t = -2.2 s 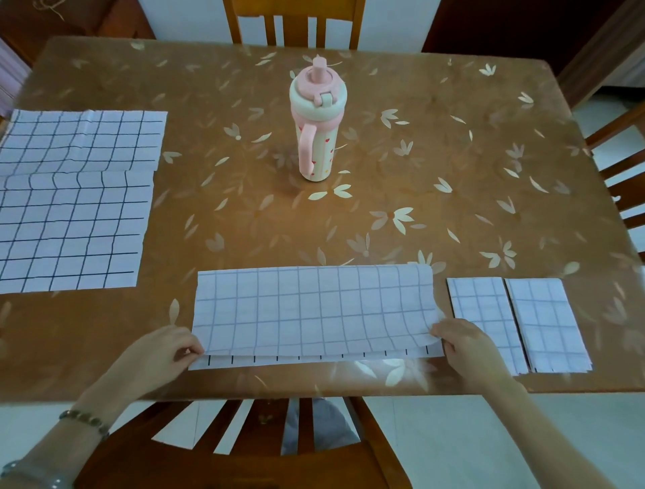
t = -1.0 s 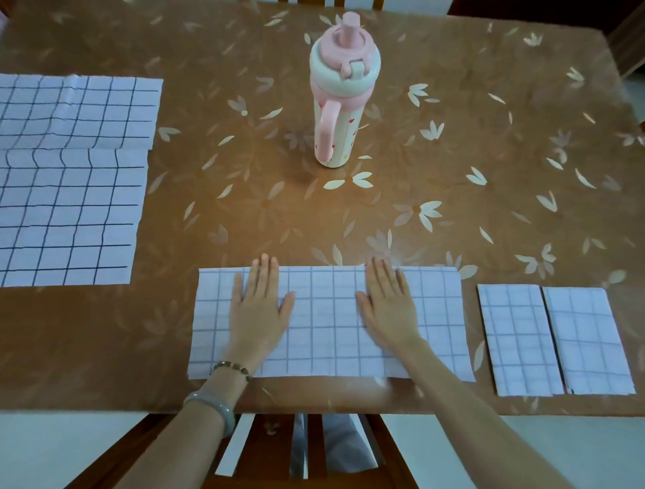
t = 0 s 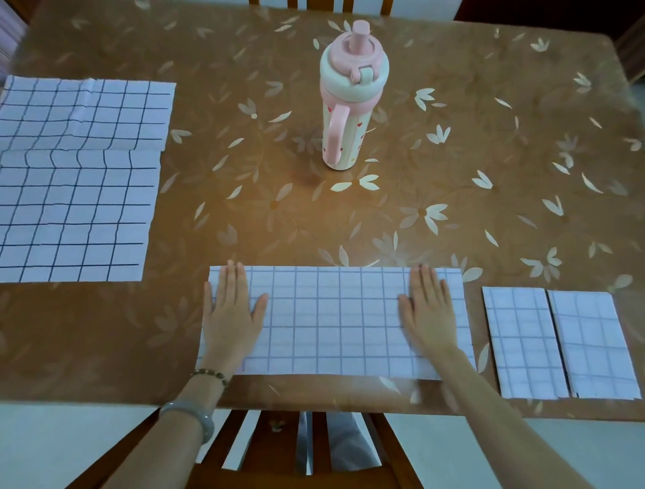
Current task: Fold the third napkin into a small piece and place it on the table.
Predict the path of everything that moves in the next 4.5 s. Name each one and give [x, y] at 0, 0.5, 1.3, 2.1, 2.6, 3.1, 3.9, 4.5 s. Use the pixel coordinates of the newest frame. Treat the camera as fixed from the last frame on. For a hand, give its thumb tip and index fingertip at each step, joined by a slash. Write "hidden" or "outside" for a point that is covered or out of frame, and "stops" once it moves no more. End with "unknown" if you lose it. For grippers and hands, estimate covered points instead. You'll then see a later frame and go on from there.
white grid-patterned napkin: [336, 322] [336, 322] [291, 308] [306, 298] [345, 306] stops
left hand: [262, 293]/[235, 265] [241, 301]/[200, 291] [186, 287]/[181, 290] [235, 262]/[249, 254] [404, 298]/[395, 289] [317, 286]/[301, 255] [320, 294]/[303, 267] [343, 291]/[319, 250]
right hand: [404, 292]/[416, 271] [351, 322]/[344, 298] [299, 316]/[298, 275] [289, 303]/[296, 269] [408, 258]/[397, 280] [403, 287]/[401, 277] [322, 278]/[324, 261] [382, 277]/[396, 257]

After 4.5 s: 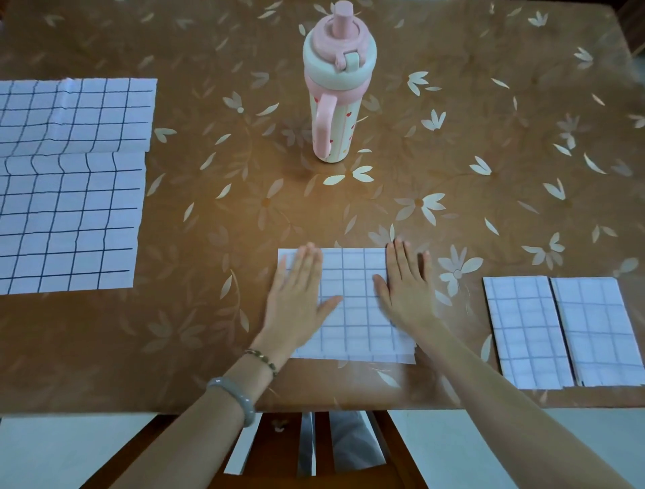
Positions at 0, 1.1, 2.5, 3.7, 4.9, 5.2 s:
left hand: [339, 289]/[313, 247] [303, 297]/[267, 274] [323, 340]/[324, 273] [347, 300]/[335, 265] [354, 305]/[332, 255] [336, 311]/[324, 241]
right hand: [380, 272]/[393, 250] [380, 274]/[382, 243] [318, 327]/[317, 251] [384, 290]/[386, 279] [367, 282]/[371, 258] [368, 280]/[371, 257]

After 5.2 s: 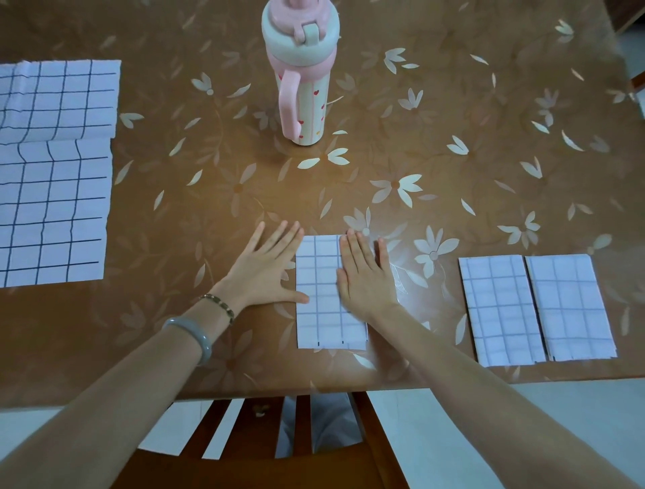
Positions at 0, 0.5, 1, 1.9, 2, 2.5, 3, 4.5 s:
white grid-patterned napkin: [331, 291] [331, 291] [331, 291] [331, 291] [330, 293] [351, 306] [418, 378] outside
left hand: [312, 296]/[299, 226] [324, 326]/[307, 279] [321, 327]/[303, 279] [335, 251]/[324, 227] [334, 250]/[322, 235] [340, 263]/[323, 259] [349, 334]/[355, 331] outside
right hand: [343, 264]/[348, 240] [343, 268]/[349, 242] [335, 305]/[347, 275] [352, 320]/[358, 299] [353, 319]/[357, 286] [348, 325]/[350, 294] [474, 409]/[466, 377] outside

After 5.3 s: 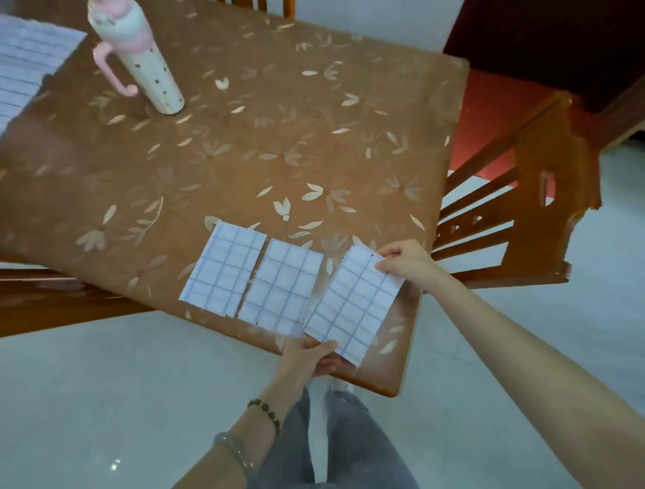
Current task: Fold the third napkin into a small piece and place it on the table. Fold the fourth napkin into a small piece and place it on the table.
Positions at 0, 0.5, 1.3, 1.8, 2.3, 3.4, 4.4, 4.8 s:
white grid-patterned napkin: [355, 302] [339, 310] [346, 312] stops
left hand: [336, 345]/[333, 355] [333, 351]/[334, 364] [291, 305]/[265, 263] [35, 383]/outside outside outside outside outside
right hand: [378, 265]/[376, 255] [357, 272]/[348, 267] [333, 272]/[314, 233] [106, 344]/[70, 246] outside outside outside outside

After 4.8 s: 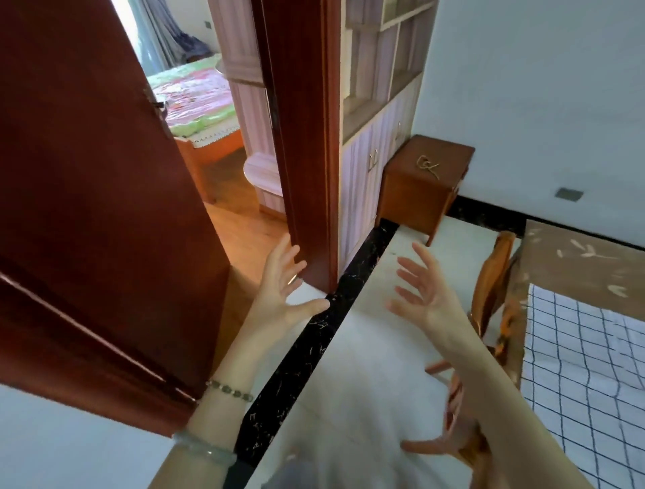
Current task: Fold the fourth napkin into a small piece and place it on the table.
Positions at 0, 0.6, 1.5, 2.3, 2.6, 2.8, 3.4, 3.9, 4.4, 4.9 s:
white grid-patterned napkin: [590, 383] [590, 383] [590, 383] [590, 383] [590, 383] [590, 383] [625, 403] outside [596, 371] [574, 368]
left hand: [331, 304]/[296, 234] [403, 194]/[408, 149] [581, 227]/[623, 199] outside outside outside outside outside [583, 282]/[584, 285] [571, 296]/[562, 294]
right hand: [381, 302]/[408, 242] [438, 222]/[488, 194] [615, 266]/outside outside outside outside outside outside outside/[594, 470] [574, 468]/[579, 459]

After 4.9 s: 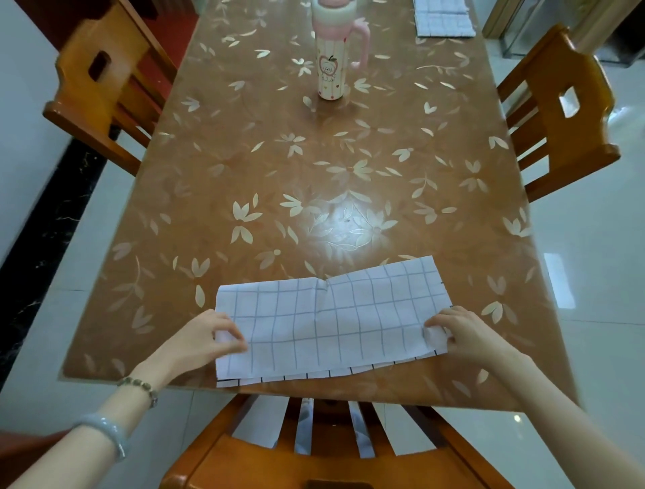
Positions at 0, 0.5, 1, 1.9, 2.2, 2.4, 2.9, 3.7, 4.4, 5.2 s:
white grid-patterned napkin: [333, 325] [334, 323] [330, 317] [330, 310] [330, 311] [328, 309] [330, 304] stops
left hand: [249, 342]/[240, 344] [243, 286]/[243, 276] [240, 283]/[235, 286] [232, 273]/[232, 275] [232, 272]/[229, 274] [231, 271]/[227, 269] [233, 265]/[230, 260] [321, 284]/[313, 262] [294, 290]/[279, 261] [244, 293]/[211, 276]
right hand: [446, 339]/[427, 329] [415, 259]/[410, 252] [415, 256]/[418, 258] [427, 266]/[427, 263] [425, 264]/[427, 259] [427, 261]/[427, 258] [430, 258]/[431, 256] [326, 285]/[330, 269] [358, 281]/[365, 258] [397, 282]/[400, 260]

